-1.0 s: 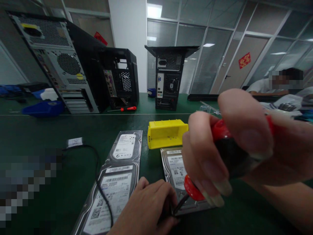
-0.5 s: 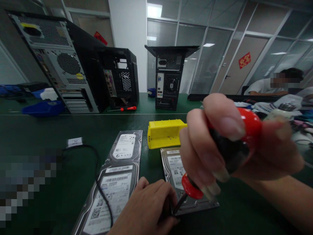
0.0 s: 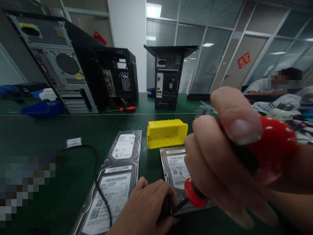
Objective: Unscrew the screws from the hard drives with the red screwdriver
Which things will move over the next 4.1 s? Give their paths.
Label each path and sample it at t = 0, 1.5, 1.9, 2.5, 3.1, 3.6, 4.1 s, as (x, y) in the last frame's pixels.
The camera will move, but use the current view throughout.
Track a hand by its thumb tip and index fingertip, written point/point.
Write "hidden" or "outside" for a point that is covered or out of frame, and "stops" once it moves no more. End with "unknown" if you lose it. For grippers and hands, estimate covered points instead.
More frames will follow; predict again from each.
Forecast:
large red and black screwdriver: hidden (206, 175) (208, 177) hidden hidden hidden (213, 183)

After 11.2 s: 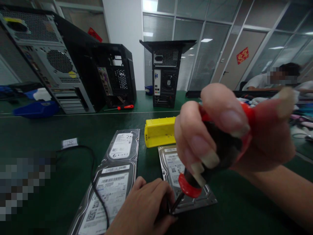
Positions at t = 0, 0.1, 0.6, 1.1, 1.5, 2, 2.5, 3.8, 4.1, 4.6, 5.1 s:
left hand: (163, 220)/(172, 205) (164, 220)/(173, 204) (163, 221)/(172, 205) (163, 219)/(172, 203) (164, 219)/(173, 201) (162, 218)/(172, 203) (164, 221)/(173, 205) (163, 219)/(172, 205) (164, 220)/(173, 205) (164, 217)/(173, 206) (171, 225)/(175, 198)

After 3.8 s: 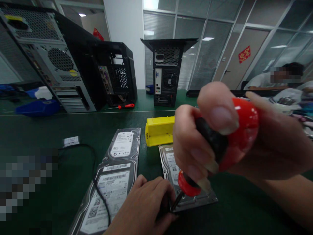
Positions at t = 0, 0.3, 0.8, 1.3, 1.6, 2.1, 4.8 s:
left hand: (163, 217)/(172, 203) (164, 218)/(174, 203) (165, 214)/(174, 204) (171, 223)/(176, 197) (171, 226)/(173, 201) (169, 224)/(176, 195) (170, 219)/(175, 203)

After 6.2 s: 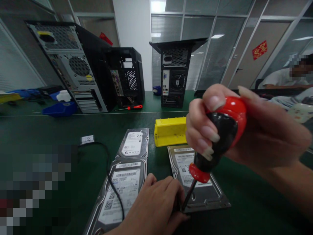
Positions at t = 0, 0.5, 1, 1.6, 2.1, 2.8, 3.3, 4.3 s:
large red and black screwdriver: (205, 160) (202, 158) (198, 157) (201, 157) (287, 111) (229, 152) (237, 157) (237, 157)
left hand: (180, 221)/(182, 201) (182, 223)/(181, 203) (183, 220)/(182, 202) (179, 218)/(182, 201) (176, 217)/(179, 208) (169, 196)/(164, 185) (165, 151)/(166, 153) (161, 151)/(164, 149)

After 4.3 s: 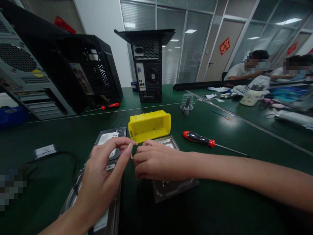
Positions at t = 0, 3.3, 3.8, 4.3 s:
left hand: (129, 150)/(132, 147) (162, 201)/(171, 185) (161, 201)/(172, 184) (157, 198)/(171, 184)

